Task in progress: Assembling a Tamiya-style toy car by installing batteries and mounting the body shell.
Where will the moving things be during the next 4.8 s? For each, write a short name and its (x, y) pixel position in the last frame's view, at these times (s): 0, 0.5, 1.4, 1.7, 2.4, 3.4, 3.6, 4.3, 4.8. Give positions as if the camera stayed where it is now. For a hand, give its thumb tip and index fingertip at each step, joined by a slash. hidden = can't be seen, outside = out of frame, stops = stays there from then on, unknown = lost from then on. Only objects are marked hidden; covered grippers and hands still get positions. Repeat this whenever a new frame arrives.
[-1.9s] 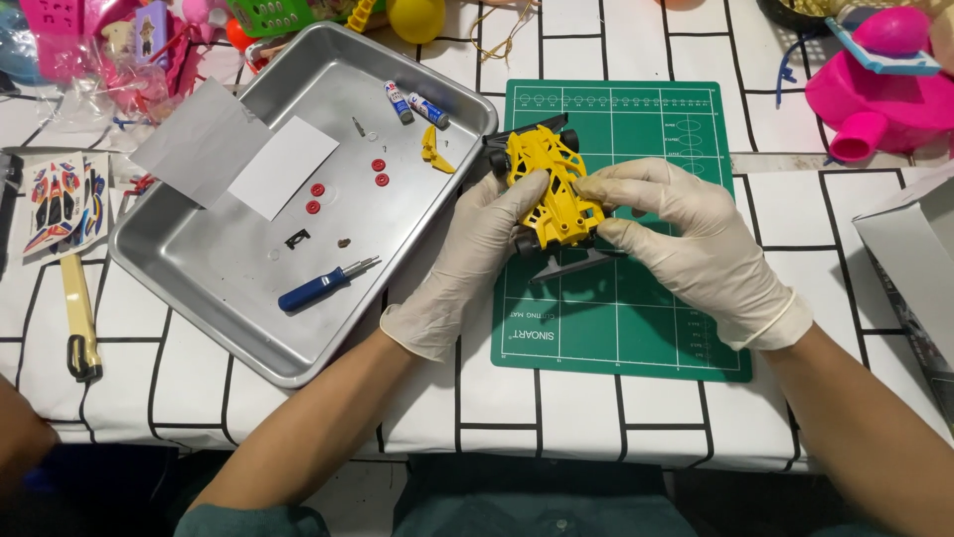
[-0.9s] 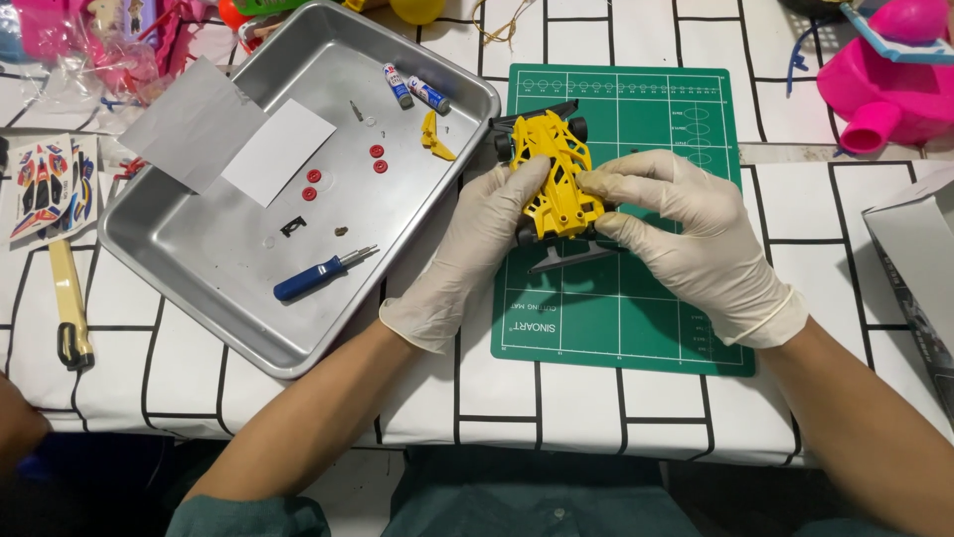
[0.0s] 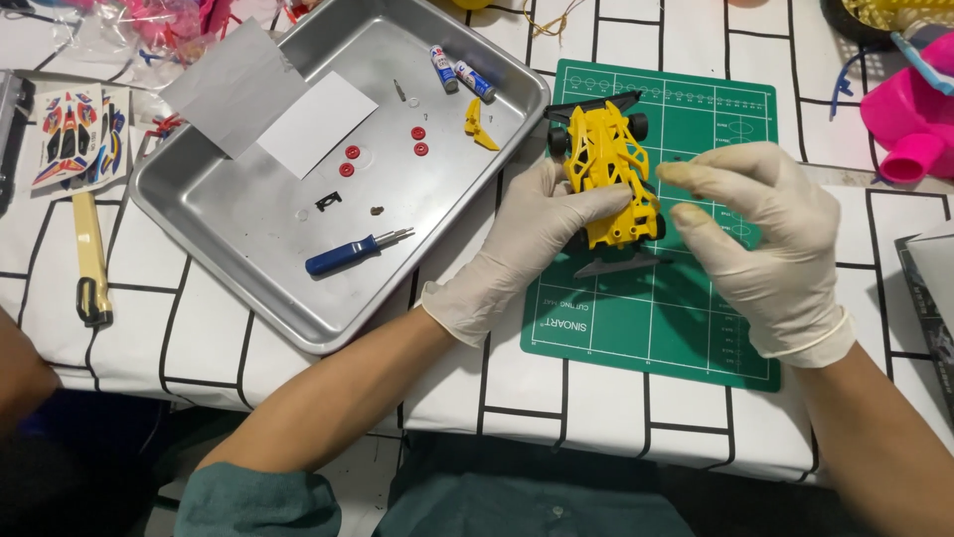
yellow toy race car: (610, 176) (592, 155) (583, 147) (588, 150) (582, 149) (575, 155) (575, 154) (565, 147) (565, 149)
small black plastic clip: (328, 200) (436, 199) (688, 198) (667, 201) (639, 211) hidden hidden hidden hidden
left hand: (626, 193)/(614, 172) (621, 173)/(589, 157) (604, 156)/(589, 147) (604, 158)/(584, 150) (604, 160)/(588, 135) (602, 162)/(603, 149) (602, 164)/(598, 147) (600, 171)/(578, 134) (600, 169)/(579, 134)
right hand: (670, 203)/(671, 174) (359, 204)/(351, 212) (686, 199)/(690, 174) (672, 209)/(676, 191) (642, 221)/(652, 204) (635, 198)/(648, 195) (636, 194)/(648, 199) (639, 193)/(658, 186) (645, 185)/(666, 182)

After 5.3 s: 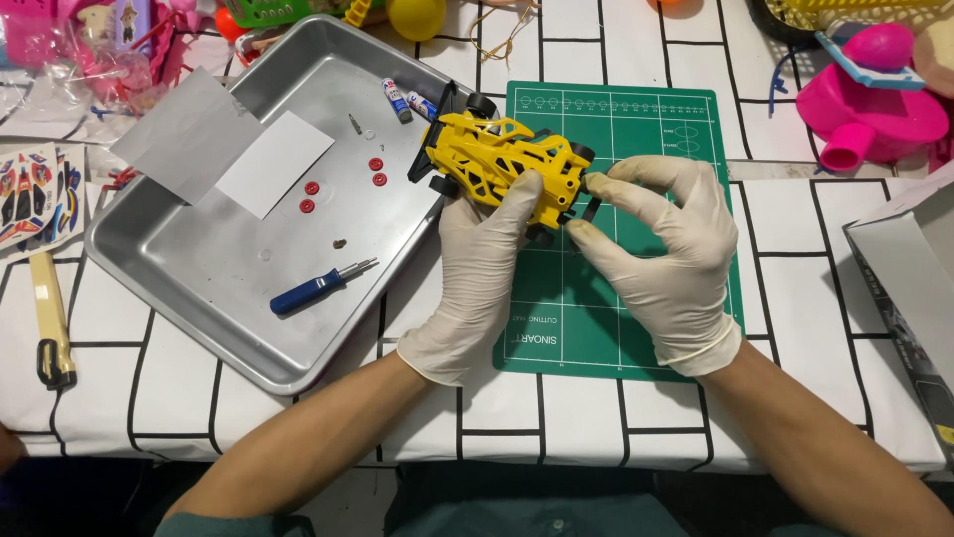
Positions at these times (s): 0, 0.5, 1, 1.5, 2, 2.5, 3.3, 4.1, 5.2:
yellow toy race car: (504, 167) (508, 166) (559, 180) (561, 155) (573, 203) (549, 164) (555, 164) (559, 160) (569, 170)
yellow plastic rear wing: (430, 150) (430, 150) (430, 150) (451, 133) (477, 113) (611, 223) (597, 236) (584, 240) (584, 245)
left hand: (528, 176)/(518, 150) (533, 179)/(524, 152) (568, 190)/(565, 170) (538, 177)/(541, 155) (574, 182)/(560, 163) (562, 184)/(542, 151) (572, 195)/(546, 142) (579, 199)/(550, 138) (605, 211)/(555, 127)
right hand: (568, 213)/(598, 179) (576, 207)/(596, 185) (633, 181)/(629, 160) (419, 166)/(416, 156) (497, 138)/(466, 101) (630, 221)/(615, 177) (612, 245)/(628, 220) (601, 239)/(610, 217) (599, 244)/(606, 223)

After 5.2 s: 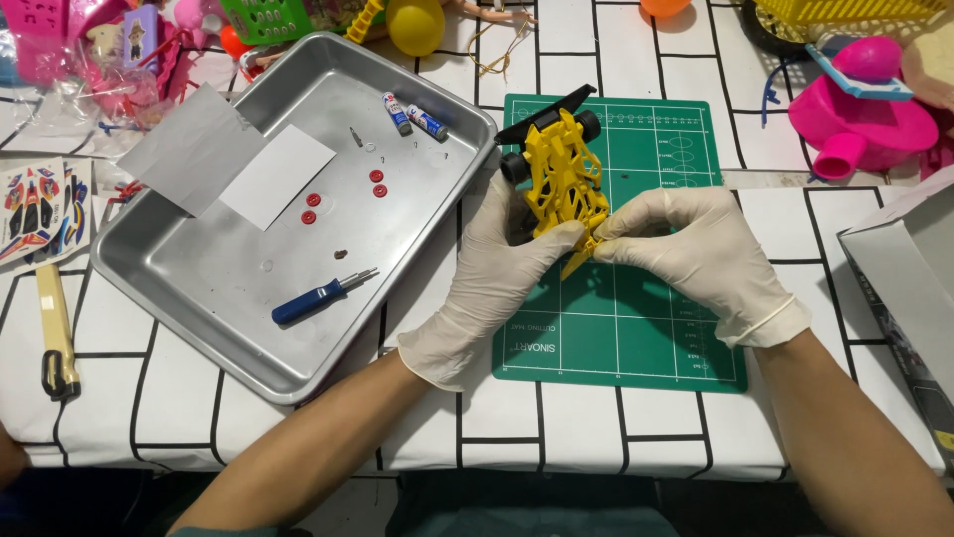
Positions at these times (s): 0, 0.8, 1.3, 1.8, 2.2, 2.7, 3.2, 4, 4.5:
left hand: (599, 222)/(549, 141) (587, 215)/(543, 149) (587, 211)/(540, 153) (590, 212)/(538, 155) (588, 215)/(537, 158) (588, 217)/(541, 158) (587, 221)/(548, 175) stops
right hand: (594, 253)/(600, 233) (583, 251)/(589, 232) (576, 254)/(579, 227) (572, 250)/(577, 233) (573, 249)/(578, 235) (571, 250)/(576, 235) (568, 256)/(574, 238) (568, 256)/(574, 241) (576, 250)/(587, 223)

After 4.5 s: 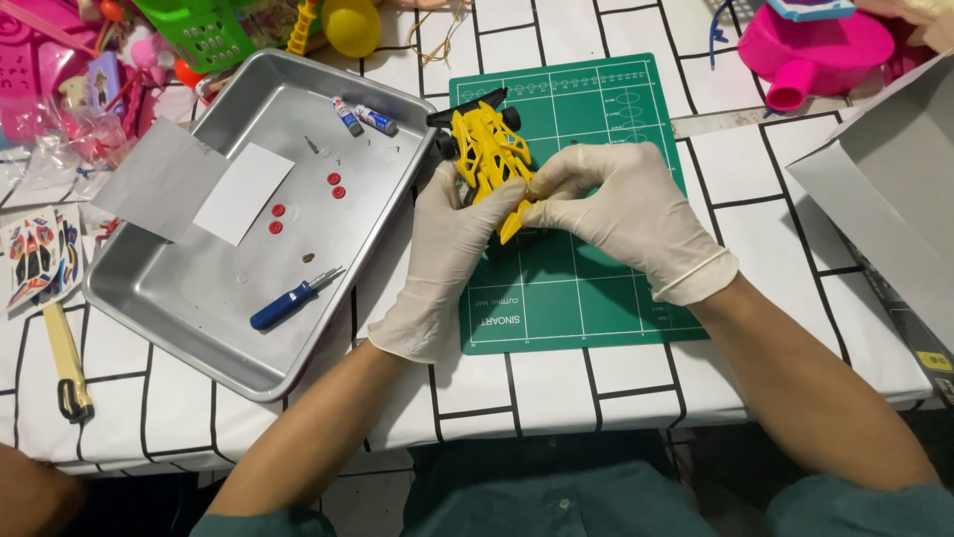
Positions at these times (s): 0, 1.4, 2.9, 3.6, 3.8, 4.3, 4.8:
yellow toy race car: (490, 160) (495, 176) (495, 173) (503, 177) (505, 173) (526, 175) (531, 186)
yellow plastic rear wing: (514, 222) (500, 231) (507, 223) (520, 229) (531, 218) (532, 224) (545, 229)
left hand: (527, 182)/(493, 156) (521, 178)/(499, 175) (518, 174)/(500, 172) (512, 171)/(504, 166) (503, 165)/(504, 163) (503, 171)/(509, 161) (511, 188)/(493, 171)
right hand: (521, 220)/(527, 192) (500, 209)/(506, 224) (513, 219)/(506, 212) (542, 171)/(543, 152) (534, 177)/(536, 152) (555, 187)/(558, 159) (568, 190)/(557, 167)

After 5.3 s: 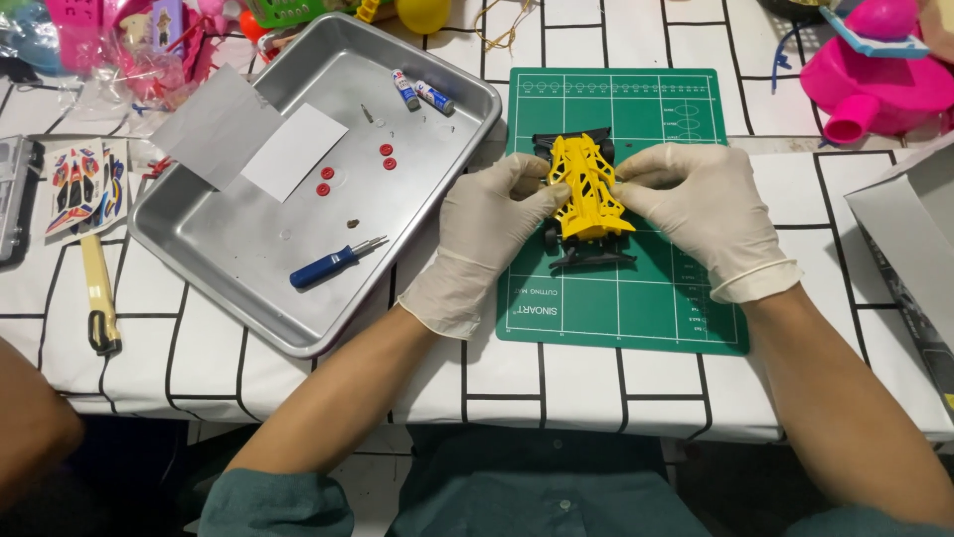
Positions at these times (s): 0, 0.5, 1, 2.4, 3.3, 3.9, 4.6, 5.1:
red plastic roller: (389, 164) (389, 164) (389, 164) (429, 132) (652, 252) (637, 252) stops
left hand: (567, 191)/(545, 167) (559, 183)/(560, 166) (575, 200)/(573, 190) (511, 184)/(505, 199) (620, 256)/(626, 214) (592, 280)/(619, 201) stops
right hand: (615, 193)/(614, 168) (623, 174)/(620, 171) (629, 128)/(623, 105) (438, 134)/(420, 122) (656, 251)/(649, 242) (639, 254)/(629, 248) (636, 255)/(626, 252) (663, 238)/(646, 227)

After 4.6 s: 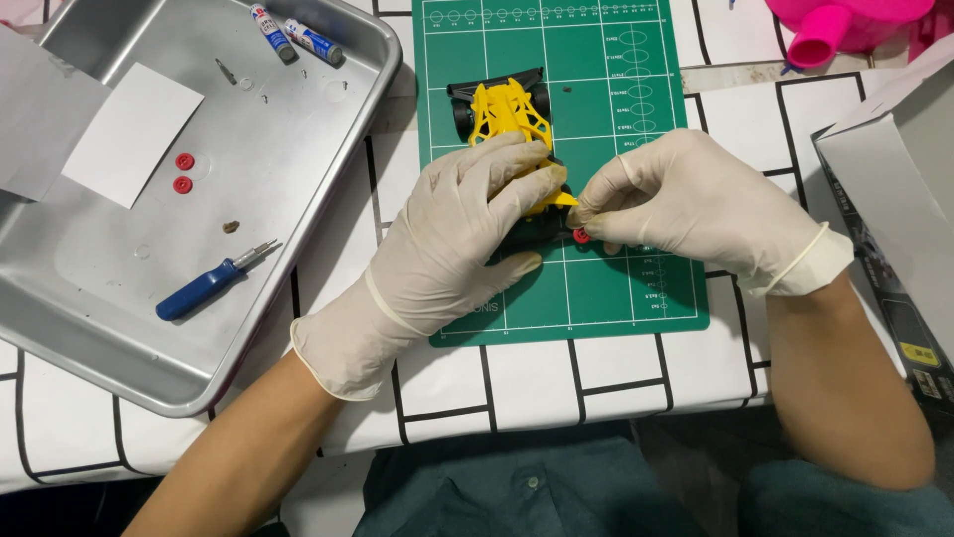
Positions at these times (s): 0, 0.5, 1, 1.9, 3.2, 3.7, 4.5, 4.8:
red plastic roller: hidden hidden (586, 230) (555, 245) (485, 259) (481, 259) (474, 261) (468, 262)
left hand: (533, 259)/(556, 173) (534, 260)/(557, 171) (572, 242)/(562, 201) (580, 225)/(559, 216) (480, 269)/(495, 244) (476, 272)/(496, 260) (451, 258)/(454, 258) (450, 261)/(464, 283)
right hand: (582, 231)/(572, 228) (612, 209)/(592, 196) (594, 225)/(583, 202) (580, 238)/(579, 195) (572, 188)/(569, 165) (471, 245)/(478, 172) (479, 216)/(491, 244) (461, 224)/(472, 233)

